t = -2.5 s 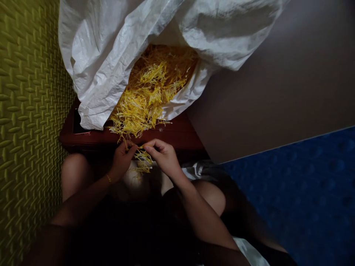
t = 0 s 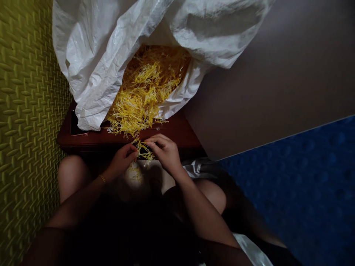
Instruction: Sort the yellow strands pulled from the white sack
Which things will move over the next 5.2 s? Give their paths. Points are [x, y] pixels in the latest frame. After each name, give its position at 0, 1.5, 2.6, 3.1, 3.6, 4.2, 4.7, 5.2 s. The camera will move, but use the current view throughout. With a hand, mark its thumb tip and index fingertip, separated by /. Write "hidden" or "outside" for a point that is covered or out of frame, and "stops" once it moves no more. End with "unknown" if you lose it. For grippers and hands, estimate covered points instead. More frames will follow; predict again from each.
bunch of yellow strands: [144, 151] [141, 150] [147, 157] [138, 147] [140, 145] [140, 145] [138, 145] [146, 144]
left hand: [140, 154]/[137, 155] [135, 152]/[134, 155] [140, 151]/[140, 156] [131, 146]/[131, 148] [134, 147]/[134, 147] [138, 149]/[136, 148] [138, 149]/[136, 153] [139, 149]/[138, 152]
right hand: [147, 143]/[143, 144] [173, 134]/[171, 135] [152, 140]/[149, 140] [173, 149]/[175, 152] [161, 145]/[163, 150] [145, 147]/[142, 143] [144, 145]/[143, 143] [160, 136]/[155, 136]

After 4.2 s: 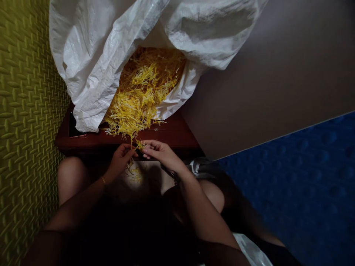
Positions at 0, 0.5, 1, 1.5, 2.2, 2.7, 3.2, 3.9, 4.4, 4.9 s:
right hand: [143, 148]/[140, 144] [142, 146]/[141, 144] [158, 137]/[152, 137] [163, 149]/[161, 149] [147, 148]/[145, 154] [152, 140]/[150, 147] [163, 147]/[164, 152] [151, 151]/[151, 154] [135, 135]/[138, 135] [141, 142]/[140, 146]

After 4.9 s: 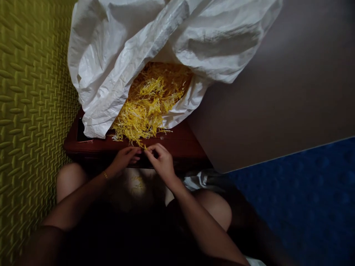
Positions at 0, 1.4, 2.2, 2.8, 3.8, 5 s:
bunch of yellow strands: [142, 145] [144, 155] [142, 151] [143, 151] [146, 153] [147, 151]
left hand: [138, 149]/[140, 151] [145, 158]/[142, 161] [145, 155]/[144, 158] [142, 158]/[143, 160] [147, 164]/[147, 168] [148, 161]/[145, 162]
right hand: [147, 150]/[147, 154] [144, 172]/[147, 175] [144, 158]/[141, 152] [147, 154]/[144, 159] [151, 158]/[149, 162] [151, 154]/[150, 155]

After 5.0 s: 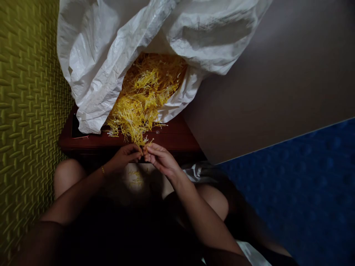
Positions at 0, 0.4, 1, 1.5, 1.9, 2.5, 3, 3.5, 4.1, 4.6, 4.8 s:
left hand: [143, 155]/[140, 156] [144, 155]/[144, 155] [142, 154]/[139, 158] [138, 148]/[136, 148] [140, 151]/[139, 148] [141, 151]/[138, 151] [137, 152]/[138, 148] [136, 147]/[137, 146] [138, 147]/[135, 149] [136, 145]/[134, 147] [138, 147]/[138, 148]
right hand: [146, 148]/[145, 149] [167, 170]/[163, 168] [147, 146]/[147, 145] [142, 151]/[142, 150] [145, 145]/[144, 139] [150, 143]/[150, 138] [137, 150]/[135, 145] [142, 148]/[139, 146] [141, 148]/[141, 150] [158, 137]/[157, 135] [146, 142]/[144, 138]

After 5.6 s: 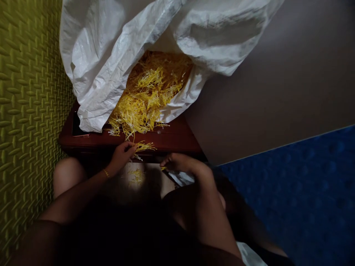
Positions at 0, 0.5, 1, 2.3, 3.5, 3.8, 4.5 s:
left hand: [138, 146]/[137, 148] [140, 149]/[141, 149] [140, 147]/[139, 149] [140, 146]/[139, 150] [134, 141]/[132, 145] [137, 143]/[136, 145] [141, 148]/[140, 151]
right hand: [164, 169]/[162, 167] [142, 148]/[139, 143] [143, 144]/[141, 144] [152, 141]/[152, 143] [179, 131]/[175, 131] [157, 153]/[151, 153] [147, 145]/[145, 146]

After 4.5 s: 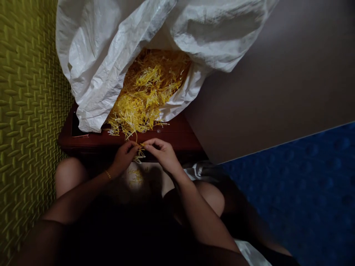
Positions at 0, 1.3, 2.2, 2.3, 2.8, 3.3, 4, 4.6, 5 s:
right hand: [146, 144]/[144, 146] [143, 146]/[140, 144] [148, 143]/[144, 141] [147, 144]/[142, 143] [141, 147]/[140, 146] [155, 140]/[154, 140] [150, 152]/[148, 151] [143, 148]/[143, 148] [141, 149]/[143, 146]

